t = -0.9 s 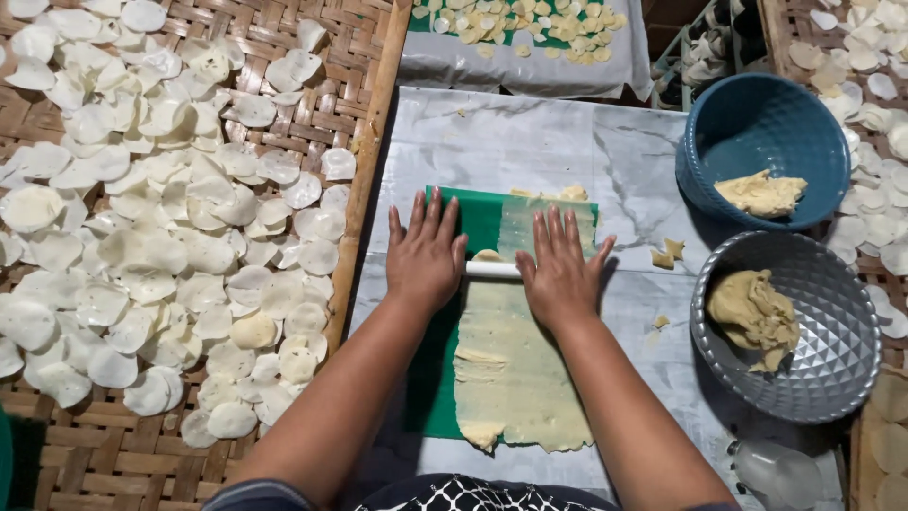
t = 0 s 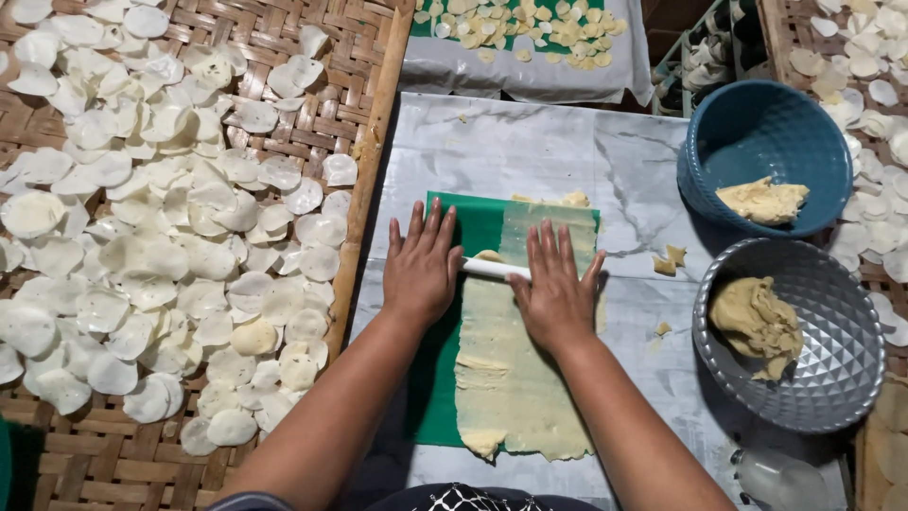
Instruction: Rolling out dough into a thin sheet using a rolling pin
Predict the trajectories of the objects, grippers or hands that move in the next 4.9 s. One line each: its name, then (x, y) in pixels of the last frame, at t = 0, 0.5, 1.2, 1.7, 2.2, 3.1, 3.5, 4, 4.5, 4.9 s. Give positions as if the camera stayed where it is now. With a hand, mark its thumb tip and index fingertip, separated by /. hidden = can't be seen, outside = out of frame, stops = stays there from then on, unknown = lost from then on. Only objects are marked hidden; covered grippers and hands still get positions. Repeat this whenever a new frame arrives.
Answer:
white rolling pin: (505, 271) (499, 255) (504, 244) (510, 227) (501, 228) (498, 344) (490, 362) (495, 404) (494, 408) (505, 441)
left hand: (463, 250)/(453, 210) (470, 220)/(453, 181) (471, 210)/(447, 176) (472, 166)/(450, 135) (473, 186)/(444, 149) (453, 348)/(434, 296) (445, 320)/(417, 273) (452, 353)/(435, 305) (456, 368)/(434, 319) (457, 426)/(450, 378)
right hand: (508, 270)/(531, 229) (514, 244)/(538, 198) (520, 230)/(543, 193) (537, 247)/(532, 221) (513, 219)/(547, 175) (527, 385)/(553, 336) (526, 331)/(552, 292) (532, 376)/(545, 333) (515, 392)/(530, 348) (515, 465)/(535, 424)

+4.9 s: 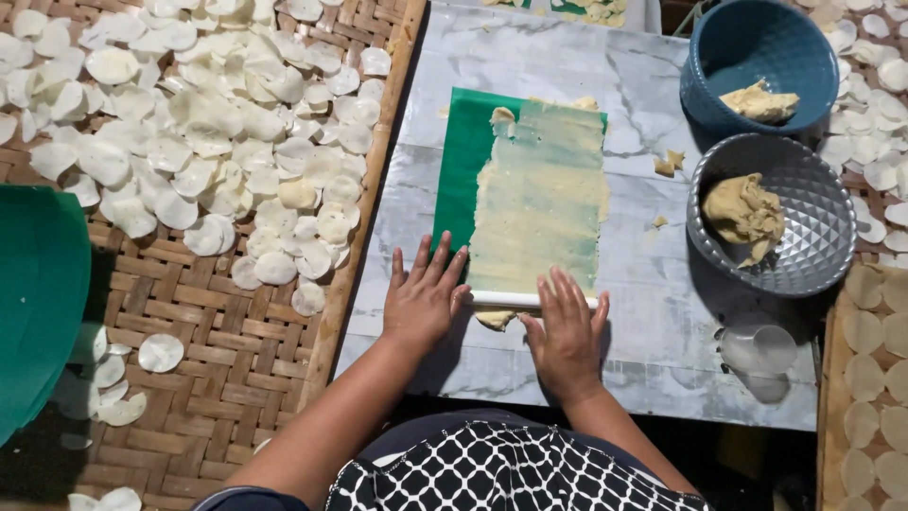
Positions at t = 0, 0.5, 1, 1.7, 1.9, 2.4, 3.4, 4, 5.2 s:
white rolling pin: (511, 299) (522, 307) (505, 310) (484, 198) (505, 154) (517, 134) (514, 122) (518, 146) (521, 89)
small scrap of dough: (495, 319) (489, 332) (532, 157) (501, 135) stops
left hand: (468, 288)/(464, 250) (471, 298)/(469, 258) (442, 320)/(455, 297) (430, 196)/(433, 181) (453, 143)/(459, 135) (492, 89)/(479, 67) (482, 70)/(465, 46) (473, 149)/(464, 114) (473, 103)/(472, 101)
right hand: (518, 316)/(539, 278) (493, 346)/(490, 333) (539, 164)/(532, 155) (535, 220)/(535, 196) (547, 179)/(549, 149) (543, 106)/(572, 84) (538, 95)/(555, 77) (534, 170)/(541, 144) (522, 138)/(517, 120)

